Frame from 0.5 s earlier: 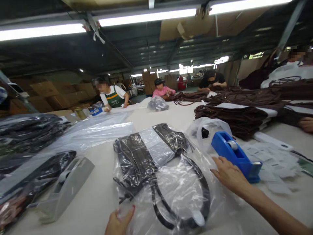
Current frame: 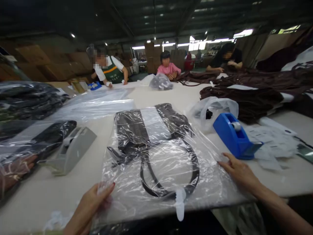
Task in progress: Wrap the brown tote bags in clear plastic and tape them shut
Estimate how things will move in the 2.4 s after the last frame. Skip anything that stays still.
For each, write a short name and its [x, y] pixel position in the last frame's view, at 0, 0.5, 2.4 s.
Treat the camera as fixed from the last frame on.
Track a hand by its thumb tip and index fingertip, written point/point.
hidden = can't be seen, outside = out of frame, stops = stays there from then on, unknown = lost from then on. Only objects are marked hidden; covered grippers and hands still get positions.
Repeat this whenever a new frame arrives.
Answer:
left hand: [113, 181]/[109, 183] [169, 214]/[175, 199] [150, 191]/[151, 183]
right hand: [220, 160]/[221, 154] [195, 209]/[180, 199] [163, 187]/[163, 190]

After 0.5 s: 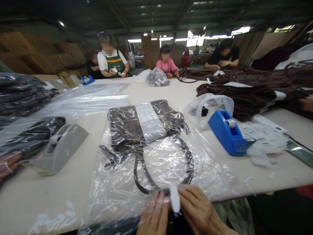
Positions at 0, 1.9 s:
left hand: [163, 212]/[169, 197] [143, 190]/[145, 181]
right hand: [188, 207]/[174, 197] [157, 185]/[157, 188]

